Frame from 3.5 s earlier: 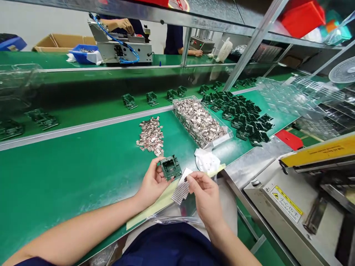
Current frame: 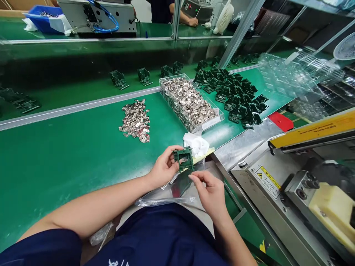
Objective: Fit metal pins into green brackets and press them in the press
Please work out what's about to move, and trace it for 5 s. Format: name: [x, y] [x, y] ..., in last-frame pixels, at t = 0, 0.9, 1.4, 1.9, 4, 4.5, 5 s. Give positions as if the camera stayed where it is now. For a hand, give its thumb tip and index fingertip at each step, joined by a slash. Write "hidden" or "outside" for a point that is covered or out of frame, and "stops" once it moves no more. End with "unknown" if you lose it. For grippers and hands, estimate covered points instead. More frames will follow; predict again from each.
green plastic bracket: [184, 158] [186, 161] [186, 164] outside outside hidden hidden
green plastic bracket: hidden outside outside outside [226, 175] [157, 117] [114, 81]
left hand: [184, 161]/[182, 150] [183, 164]/[184, 153] [186, 167]/[187, 155] outside [252, 201]/[249, 177] unknown
right hand: [190, 176]/[188, 179] [188, 163]/[187, 167] [198, 170]/[201, 159] outside outside [257, 184]/[266, 181] unknown

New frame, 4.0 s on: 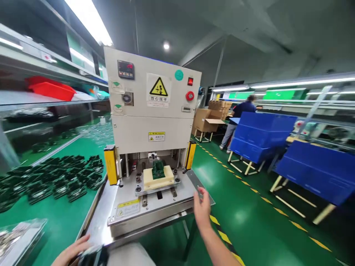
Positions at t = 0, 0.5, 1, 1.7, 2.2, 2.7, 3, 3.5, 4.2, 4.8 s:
right hand: [195, 191]/[196, 189] [97, 237]/[96, 230] unknown

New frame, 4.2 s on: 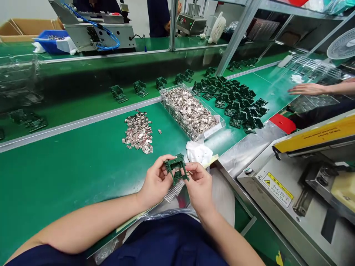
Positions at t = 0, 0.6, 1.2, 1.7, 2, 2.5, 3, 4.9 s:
green plastic bracket: hidden hidden hidden outside outside outside outside [111, 95]
green plastic bracket: [177, 168] [190, 163] [191, 160] [192, 163] [194, 168] [227, 190] outside hidden
left hand: [178, 170]/[175, 159] [192, 166]/[184, 155] [195, 165]/[187, 154] [192, 167]/[188, 156] [192, 171]/[191, 159] [215, 189]/[219, 173] outside [116, 97]/[105, 92]
right hand: [180, 170]/[184, 171] [176, 196]/[175, 202] [175, 196]/[175, 207] [202, 180]/[199, 178] [196, 170]/[195, 173] [222, 203]/[237, 175] outside [175, 142]/[172, 140]

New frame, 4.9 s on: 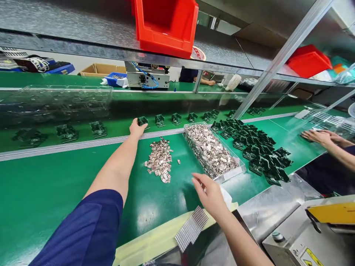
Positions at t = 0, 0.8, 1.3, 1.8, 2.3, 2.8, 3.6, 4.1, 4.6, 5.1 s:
green plastic bracket: [98, 129] [98, 127] [172, 193] [181, 209] [180, 212] [193, 229] [205, 207] [206, 212] [211, 220] outside
small metal pin: [179, 161] [182, 181] [185, 202] hidden hidden hidden hidden hidden hidden hidden
left hand: [148, 124]/[140, 119] [110, 134]/[96, 126] [178, 207]/[170, 186] [180, 219]/[180, 197] [178, 215]/[178, 201] [192, 227]/[189, 211] [209, 212]/[199, 197] [206, 216]/[204, 201] [207, 226]/[207, 209] outside
right hand: [194, 178]/[190, 175] [183, 170]/[186, 174] [188, 203]/[191, 198] [185, 211]/[192, 204] [185, 213]/[190, 208] [194, 227]/[205, 230] [189, 242]/[186, 257] [219, 237]/[213, 233] [210, 220]/[213, 230] outside

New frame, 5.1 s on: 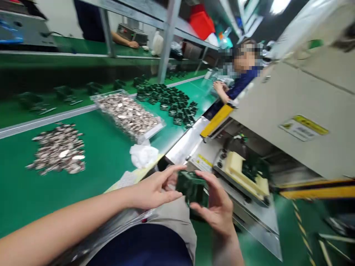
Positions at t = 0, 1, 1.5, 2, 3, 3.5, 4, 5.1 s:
green plastic bracket: [252, 167] [181, 168] [186, 176] [184, 173] [22, 103] stops
green plastic bracket: [192, 188] [255, 171] stops
green plastic bracket: outside outside outside outside outside outside hidden [80, 176]
left hand: [181, 194]/[190, 168] [184, 174]/[186, 158] [186, 186]/[194, 170] [183, 183]/[192, 168] outside outside unknown
right hand: [194, 203]/[203, 177] [261, 175]/[269, 164] unknown

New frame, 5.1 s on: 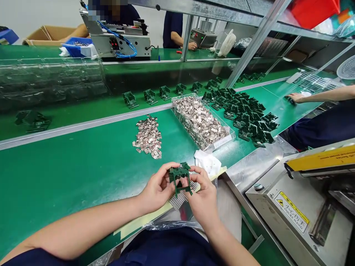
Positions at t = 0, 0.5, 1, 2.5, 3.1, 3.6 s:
green plastic bracket: [180, 178] [179, 178] [193, 193] [200, 182] [203, 188] hidden
left hand: [179, 184]/[179, 167] [179, 182]/[177, 170] [192, 192]/[188, 178] [198, 185]/[197, 170] [200, 189]/[200, 173] outside
right hand: [183, 178]/[182, 182] [182, 181]/[184, 183] [195, 193]/[197, 195] [204, 187]/[201, 188] [209, 189]/[209, 189] outside

